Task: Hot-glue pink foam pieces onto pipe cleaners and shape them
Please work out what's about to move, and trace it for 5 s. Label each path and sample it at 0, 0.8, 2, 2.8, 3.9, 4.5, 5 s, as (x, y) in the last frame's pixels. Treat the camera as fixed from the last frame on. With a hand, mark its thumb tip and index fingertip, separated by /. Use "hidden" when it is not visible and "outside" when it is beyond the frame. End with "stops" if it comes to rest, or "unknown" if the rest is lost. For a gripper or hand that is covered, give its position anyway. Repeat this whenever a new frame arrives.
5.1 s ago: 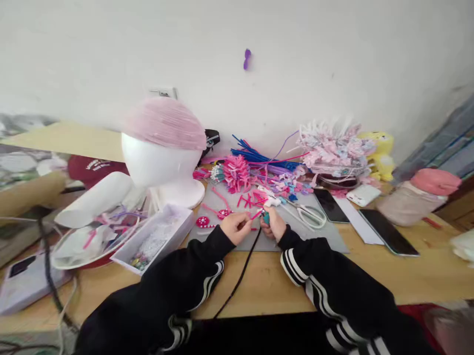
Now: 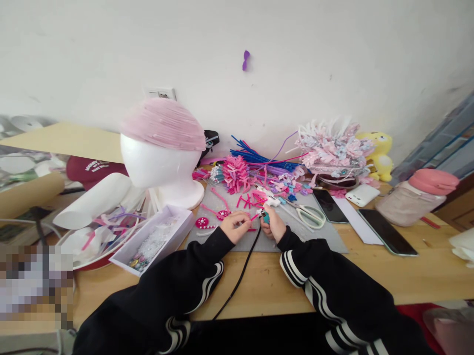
teal lighter: (266, 218) (272, 210) (269, 216) (268, 217) (269, 217) (272, 206) (273, 205)
short pink ribbon strip: (255, 217) (247, 230) hidden hidden hidden hidden hidden
left hand: (251, 221)/(251, 229) (242, 203)/(248, 198) (253, 215)/(250, 224) (257, 219)/(253, 228) (256, 218)/(252, 226) (255, 216)/(251, 226) (252, 212)/(253, 215)
right hand: (265, 202)/(267, 223) (277, 198)/(267, 214) (268, 203)/(270, 219) (266, 203)/(269, 219) (266, 202)/(270, 223) (259, 209)/(261, 215) (261, 207)/(264, 211)

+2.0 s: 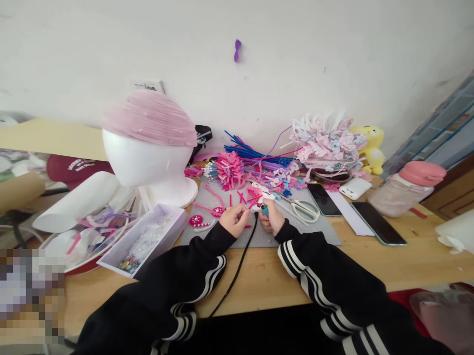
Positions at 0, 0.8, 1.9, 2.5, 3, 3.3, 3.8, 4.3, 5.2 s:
teal lighter: (264, 211) (263, 212) (264, 213) (267, 202) (268, 201) (265, 204) (265, 202) (266, 202) (264, 210)
left hand: (248, 211)/(245, 220) (252, 215)/(248, 224) (251, 214)/(247, 222) (250, 212)/(246, 222) (247, 208)/(248, 211) (248, 211)/(254, 206) (248, 212)/(247, 214) (252, 215)/(251, 217) (250, 213)/(248, 218)
right hand: (262, 198)/(265, 215) (261, 199)/(264, 215) (260, 198)/(265, 218) (254, 205)/(256, 211) (255, 202)/(259, 207) (252, 207)/(255, 211) (255, 205)/(255, 206) (256, 202)/(258, 208) (263, 198)/(266, 214)

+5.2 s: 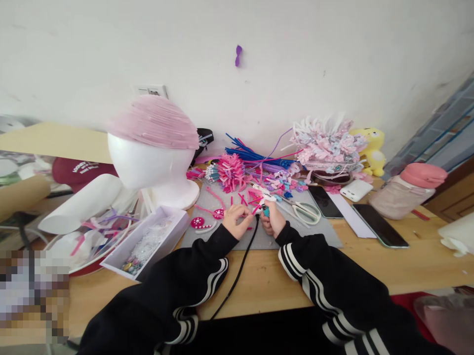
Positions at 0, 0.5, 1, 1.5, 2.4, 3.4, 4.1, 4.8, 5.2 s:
short pink ribbon strip: (256, 210) (256, 212) (256, 212) (255, 212) (255, 211) (246, 232) stops
short pink ribbon strip: (232, 201) (232, 201) (232, 201) (232, 201) (232, 201) (232, 200) (251, 206) (254, 208) (255, 208)
left hand: (252, 215)/(250, 220) (252, 216)/(250, 221) (251, 216)/(249, 221) (251, 216)/(249, 221) (251, 216)/(249, 221) (236, 212)/(237, 209) (247, 212)/(250, 212) (251, 209)/(248, 215) (252, 209)/(248, 215)

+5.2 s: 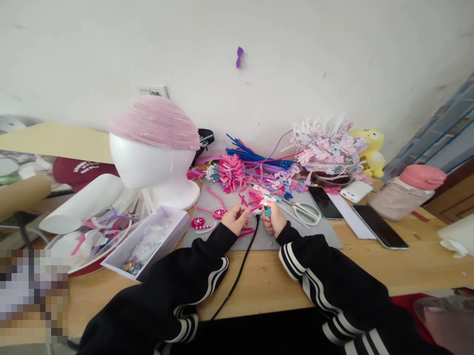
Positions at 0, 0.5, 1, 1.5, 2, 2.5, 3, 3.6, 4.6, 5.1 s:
right hand: (266, 202)/(268, 216) (265, 202)/(268, 217) (264, 202)/(267, 217) (274, 195)/(266, 214) (253, 210)/(257, 213) (253, 211)/(254, 213) (265, 196)/(260, 214) (264, 202)/(267, 216) stops

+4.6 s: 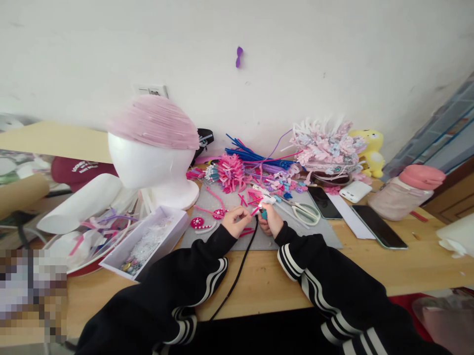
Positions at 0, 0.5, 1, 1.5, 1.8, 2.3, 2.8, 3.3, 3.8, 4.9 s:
teal lighter: (264, 215) (264, 215) (268, 209) (268, 208) (268, 209) (266, 208) (266, 210) (273, 203) (272, 203) (267, 212)
short pink ribbon strip: (255, 211) (255, 211) (253, 215) (247, 236) (247, 236) (247, 236) (247, 236) hidden hidden hidden
short pink ribbon strip: hidden hidden hidden hidden hidden hidden (236, 194) (258, 199) (254, 210) (256, 210)
left hand: (250, 216)/(248, 222) (251, 216)/(248, 223) (249, 218)/(247, 224) (244, 213)/(245, 208) (243, 212)/(243, 209) (246, 213)/(245, 208) (237, 211)/(240, 199) (249, 217)/(256, 204) (253, 215)/(253, 209) (251, 216)/(250, 225)
right hand: (261, 203)/(264, 218) (261, 202)/(265, 218) (271, 196)/(268, 216) (272, 197)/(267, 215) (272, 197)/(267, 216) (269, 198)/(265, 217) (267, 197)/(263, 216) (260, 202)/(259, 204) (257, 205)/(259, 209) (267, 199)/(267, 216)

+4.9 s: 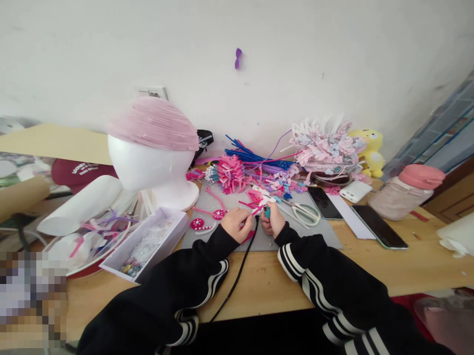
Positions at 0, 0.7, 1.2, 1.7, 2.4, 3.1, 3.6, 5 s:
left hand: (251, 217)/(250, 225) (252, 217)/(250, 226) (252, 217)/(250, 226) (251, 217)/(249, 226) (253, 217)/(253, 223) (249, 215)/(254, 210) (248, 215)/(249, 216) (252, 218)/(250, 225)
right hand: (267, 199)/(268, 217) (265, 201)/(267, 218) (265, 202)/(267, 219) (264, 200)/(266, 219) (257, 206)/(256, 214) (252, 210)/(256, 218) (256, 207)/(257, 211) (264, 202)/(267, 217)

